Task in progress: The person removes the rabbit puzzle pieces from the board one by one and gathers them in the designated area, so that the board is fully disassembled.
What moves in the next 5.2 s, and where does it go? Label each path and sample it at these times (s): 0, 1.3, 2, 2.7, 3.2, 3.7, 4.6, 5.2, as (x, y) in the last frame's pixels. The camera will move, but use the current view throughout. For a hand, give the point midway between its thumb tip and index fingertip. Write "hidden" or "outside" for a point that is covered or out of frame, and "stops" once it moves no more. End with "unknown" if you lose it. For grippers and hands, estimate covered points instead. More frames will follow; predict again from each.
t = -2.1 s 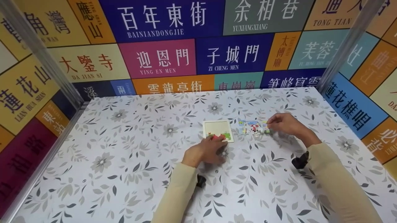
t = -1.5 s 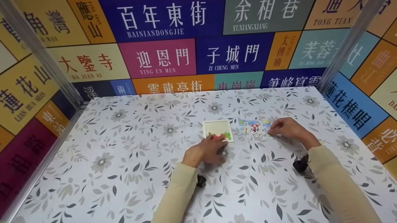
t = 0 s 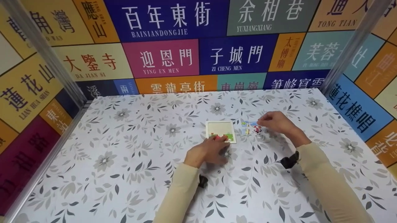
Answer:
green corner puzzle piece: (212, 136) (212, 136) (211, 137) (211, 137) (211, 137) (212, 137) (236, 131) (247, 141)
left hand: (232, 149) (238, 153) (239, 155) unknown
right hand: (261, 120) (220, 125) (219, 130) (218, 130) (217, 130) (216, 130) (240, 121) (251, 133)

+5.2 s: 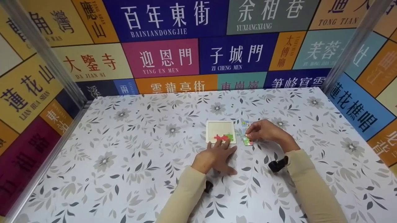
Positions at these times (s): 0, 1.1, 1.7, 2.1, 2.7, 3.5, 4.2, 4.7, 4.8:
red puzzle piece: (221, 138) (221, 138) (221, 138) (221, 138) (221, 138) (220, 137) (221, 137) (239, 132) (245, 132)
right hand: (251, 133) (252, 137) (250, 128) (243, 120) (224, 125) (226, 131) (227, 131) (245, 126) (251, 126)

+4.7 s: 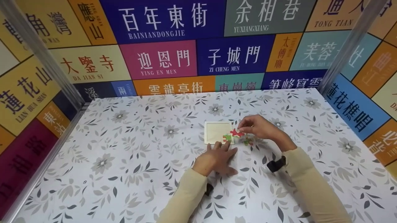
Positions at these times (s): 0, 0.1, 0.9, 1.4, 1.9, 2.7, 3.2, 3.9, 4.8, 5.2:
red puzzle piece: (237, 133) (243, 133) (258, 144) stops
left hand: (241, 157) (241, 157) (241, 158) (241, 158) (240, 157) (237, 153) (218, 141) (218, 141) (221, 145) (221, 145)
right hand: (243, 127) (249, 127) (264, 138) (263, 135) (264, 138) (261, 135) (247, 129) (230, 129) stops

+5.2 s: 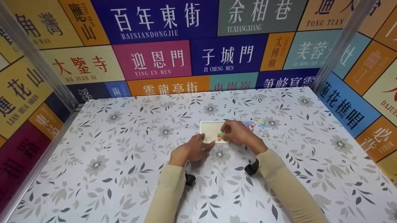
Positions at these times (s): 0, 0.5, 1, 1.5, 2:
green and orange corner puzzle piece: (221, 136) (226, 131) (257, 132) (268, 143) (266, 143)
right hand: (225, 132) (230, 123) (261, 124) (271, 135) (271, 137)

